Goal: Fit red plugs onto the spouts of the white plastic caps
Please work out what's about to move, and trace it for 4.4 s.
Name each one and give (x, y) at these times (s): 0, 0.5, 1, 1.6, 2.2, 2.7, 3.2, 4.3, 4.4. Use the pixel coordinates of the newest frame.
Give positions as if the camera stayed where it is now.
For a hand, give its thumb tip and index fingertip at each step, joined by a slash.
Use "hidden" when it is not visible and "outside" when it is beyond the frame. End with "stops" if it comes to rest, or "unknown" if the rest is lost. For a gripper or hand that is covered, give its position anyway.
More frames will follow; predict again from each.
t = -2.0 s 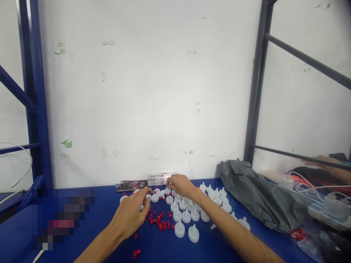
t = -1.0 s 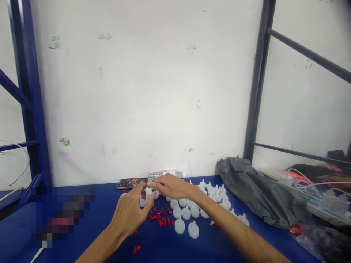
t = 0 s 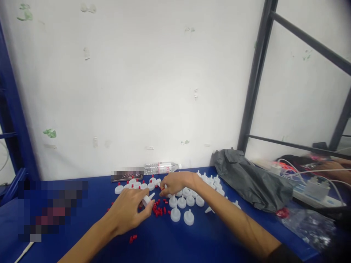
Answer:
white plastic spout cap: (147, 199) (146, 198) (149, 179) (163, 180) hidden hidden hidden hidden hidden
white plastic spout cap: hidden hidden hidden (143, 188) (144, 188) (147, 181) (139, 190) (139, 190) (138, 187)
left hand: (152, 200)/(147, 206) (152, 197)/(146, 203) (149, 187)/(146, 186) (146, 187)/(147, 183) (146, 187)/(148, 184) (152, 190)/(151, 176) (144, 186)/(143, 183) (145, 176)/(143, 193) (142, 175)/(142, 189)
right hand: (161, 197)/(166, 197) (167, 200)/(165, 197) (155, 174)/(156, 179) (161, 176)/(162, 175) (161, 187)/(161, 182) (151, 181)/(151, 182) (145, 185)/(154, 191) (154, 171)/(156, 180) (159, 168)/(159, 174)

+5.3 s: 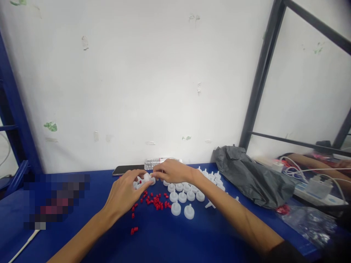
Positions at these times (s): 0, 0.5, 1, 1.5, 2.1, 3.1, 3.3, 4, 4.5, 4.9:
white plastic spout cap: (147, 179) (159, 180) hidden hidden hidden hidden hidden hidden hidden hidden
white plastic spout cap: hidden (141, 187) (142, 189) (143, 190) (144, 183) (144, 183) (135, 183) (147, 180) hidden hidden
left hand: (149, 180)/(145, 176) (140, 184)/(139, 181) (143, 188)/(142, 183) (145, 190)/(143, 188) (144, 185)/(148, 181) (147, 174)/(144, 189) (138, 172)/(134, 189) (153, 180)/(151, 174) (146, 178)/(149, 178) (144, 177)/(147, 177)
right hand: (152, 176)/(158, 181) (158, 176)/(163, 177) (158, 176)/(162, 175) (152, 175)/(160, 176) (148, 182)/(152, 182) (148, 178)/(152, 184) (157, 166)/(156, 172) (152, 177)/(151, 176) (176, 161)/(175, 163) (166, 164)/(166, 164)

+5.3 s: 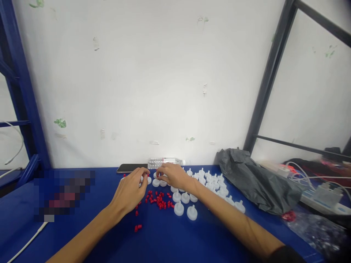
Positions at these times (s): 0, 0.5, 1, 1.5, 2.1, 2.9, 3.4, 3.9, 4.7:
white plastic spout cap: hidden (156, 188) (155, 188) (149, 180) (139, 179) (149, 177) (156, 175) hidden hidden
left hand: (147, 175)/(149, 175) (151, 182)/(152, 181) (147, 183)/(152, 183) (155, 182)/(154, 177) (143, 169)/(137, 186) (149, 181)/(146, 173) (140, 185)/(139, 179) (140, 181)/(145, 173) (137, 187)/(131, 189)
right hand: (158, 179)/(158, 177) (156, 186)/(158, 180) (156, 187)/(156, 182) (154, 175)/(155, 177) (161, 161)/(167, 174) (153, 174)/(158, 179) (157, 175)/(160, 175) (156, 178)/(160, 178) (155, 180)/(158, 181)

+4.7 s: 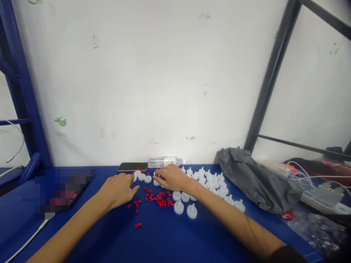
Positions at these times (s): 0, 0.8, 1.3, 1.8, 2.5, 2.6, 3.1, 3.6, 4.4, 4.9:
white plastic spout cap: (134, 178) (145, 178) (136, 179) (136, 171) (163, 174) (163, 175) hidden hidden hidden hidden
left hand: (137, 186)/(132, 187) (149, 182)/(152, 174) (144, 169)/(143, 182) (143, 169)/(143, 166) (146, 177)/(151, 172) (146, 178)/(151, 173) (149, 173)/(151, 173) (158, 177)/(154, 167) (153, 178)/(149, 169) (144, 166)/(146, 167)
right hand: (155, 178)/(159, 180) (151, 180)/(152, 178) (160, 164)/(156, 167) (157, 194)/(158, 190) (163, 169)/(163, 171) (163, 173)/(163, 173) (155, 172)/(154, 169) (152, 172)/(160, 182) (163, 187)/(163, 183) (149, 172)/(150, 174)

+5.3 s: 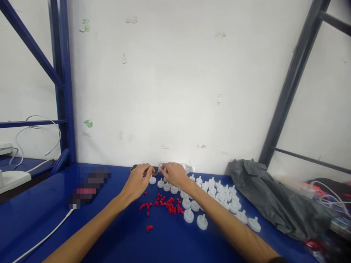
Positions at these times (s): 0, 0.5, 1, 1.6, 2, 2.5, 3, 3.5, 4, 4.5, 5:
white plastic spout cap: (152, 180) (155, 173) (158, 177) (155, 178) (154, 178) (152, 172) (159, 176) (167, 179) hidden hidden hidden
white plastic spout cap: hidden hidden hidden hidden hidden hidden hidden (138, 180) (140, 173) (146, 172) (152, 175)
left hand: (152, 168)/(154, 174) (160, 174)/(159, 165) (162, 171)/(160, 178) (164, 179)/(157, 177) (159, 172)/(156, 179) (156, 170)/(152, 173) (163, 180)/(161, 171) (140, 171)/(140, 171) (142, 174)/(139, 173) (149, 174)/(149, 169) (157, 178)/(154, 176)
right hand: (160, 172)/(162, 173) (154, 167)/(156, 169) (159, 167)/(157, 170) (155, 174)/(168, 180) (156, 167)/(159, 179) (174, 188)/(181, 189) (159, 178)/(160, 178) (165, 174)/(166, 176) (166, 173)/(165, 172) (164, 171)/(165, 171) (154, 175)/(161, 180)

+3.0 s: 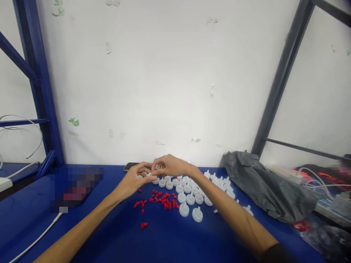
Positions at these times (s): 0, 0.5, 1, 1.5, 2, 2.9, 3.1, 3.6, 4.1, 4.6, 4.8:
white plastic spout cap: (153, 172) (162, 175) hidden hidden hidden hidden hidden hidden hidden hidden hidden
white plastic spout cap: hidden (132, 178) (133, 171) (139, 169) (146, 172) (130, 173) (130, 177) (140, 175) hidden hidden hidden
white plastic spout cap: hidden hidden hidden hidden hidden hidden hidden hidden (149, 175) (142, 172) (141, 175)
left hand: (156, 177)/(155, 168) (133, 169)/(134, 168) (135, 172)/(133, 171) (143, 171)/(142, 167) (151, 175)/(148, 173) (136, 172)/(135, 175) (133, 176)/(133, 175) (142, 177)/(142, 173) (149, 178)/(150, 178) (147, 172)/(147, 176) (144, 178)/(145, 173)
right hand: (152, 176)/(153, 174) (160, 170)/(161, 172) (160, 169)/(160, 169) (159, 168)/(160, 168) (147, 172)/(156, 176) (172, 186)/(170, 185) (168, 182)/(168, 182) (159, 174)/(165, 177) (149, 176)/(157, 180) (164, 159)/(167, 167) (166, 191)/(167, 188)

